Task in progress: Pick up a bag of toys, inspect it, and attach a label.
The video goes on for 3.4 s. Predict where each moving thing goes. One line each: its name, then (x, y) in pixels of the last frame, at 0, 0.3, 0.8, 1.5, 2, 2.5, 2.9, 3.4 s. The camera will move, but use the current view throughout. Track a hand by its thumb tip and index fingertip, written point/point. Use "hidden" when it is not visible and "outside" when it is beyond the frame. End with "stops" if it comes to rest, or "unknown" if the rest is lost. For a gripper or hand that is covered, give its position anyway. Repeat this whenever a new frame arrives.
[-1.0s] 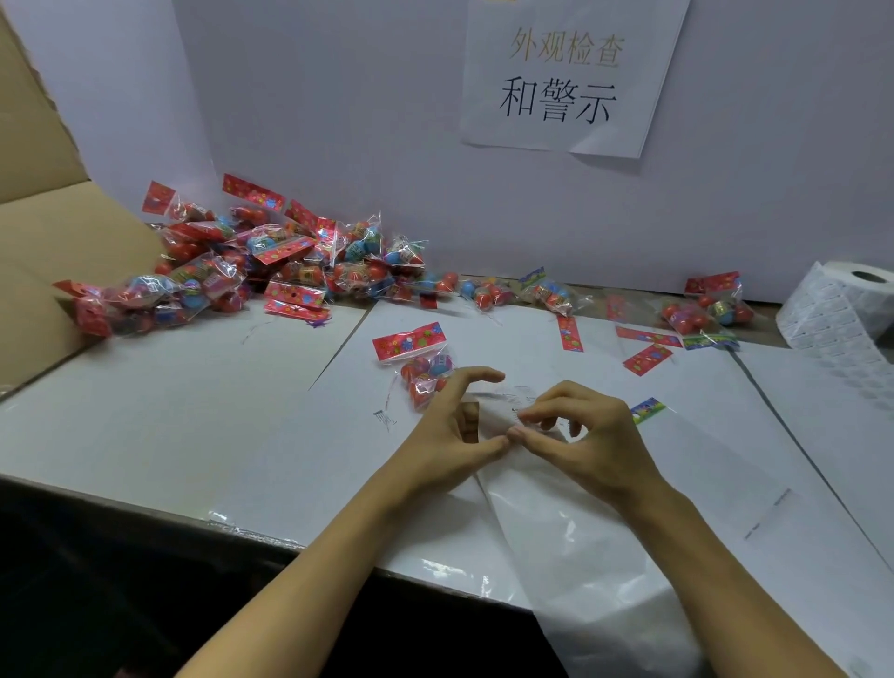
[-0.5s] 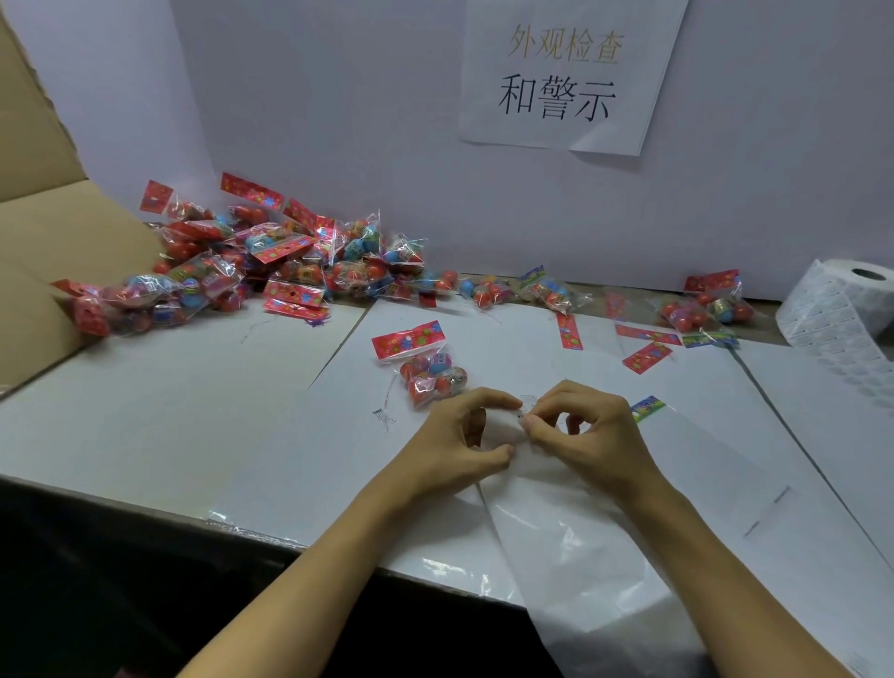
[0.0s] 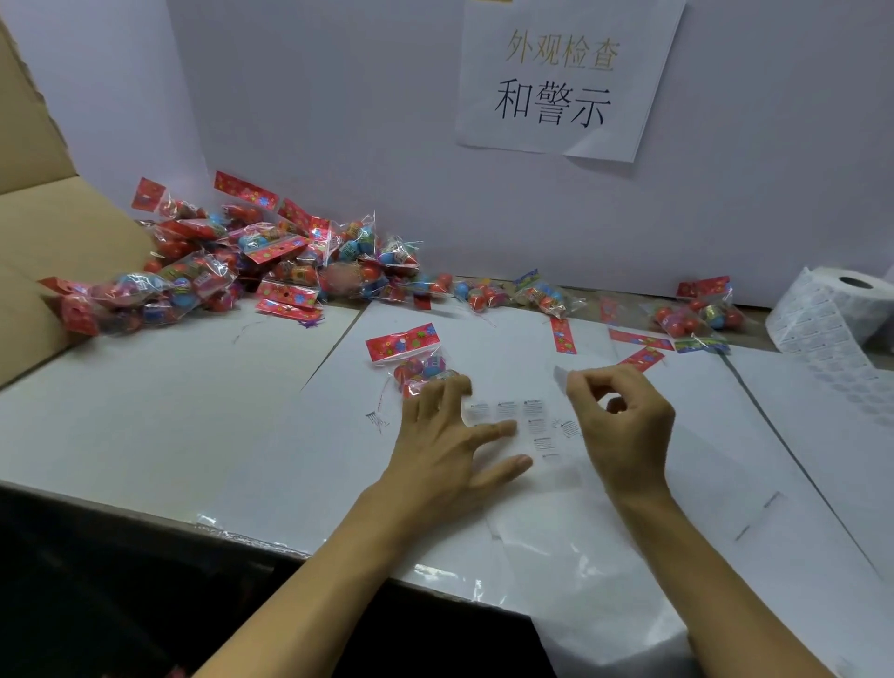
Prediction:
clear bag of colorful toy balls with red header: (413, 361) (413, 361) (413, 361) (417, 364) (504, 368) (495, 392) (461, 367) (459, 369)
white label backing sheet: (566, 531) (548, 536) stops
small white sticker label: (562, 377) (512, 405) (505, 399) (565, 340) (557, 314) (578, 321) (507, 392) (487, 402)
left hand: (530, 452)/(516, 410) (500, 399)/(511, 411) (491, 391)/(509, 389) (436, 389)/(414, 356) (501, 396)/(442, 318) (504, 406)/(482, 357) (480, 383)/(472, 338) (490, 405)/(469, 348)
right hand: (573, 375)/(574, 382) (523, 406)/(528, 404) (508, 413)/(515, 399) (561, 364)/(570, 346) (505, 346)/(548, 320) (525, 356)/(573, 322) (513, 381)/(511, 394) (485, 397)/(500, 405)

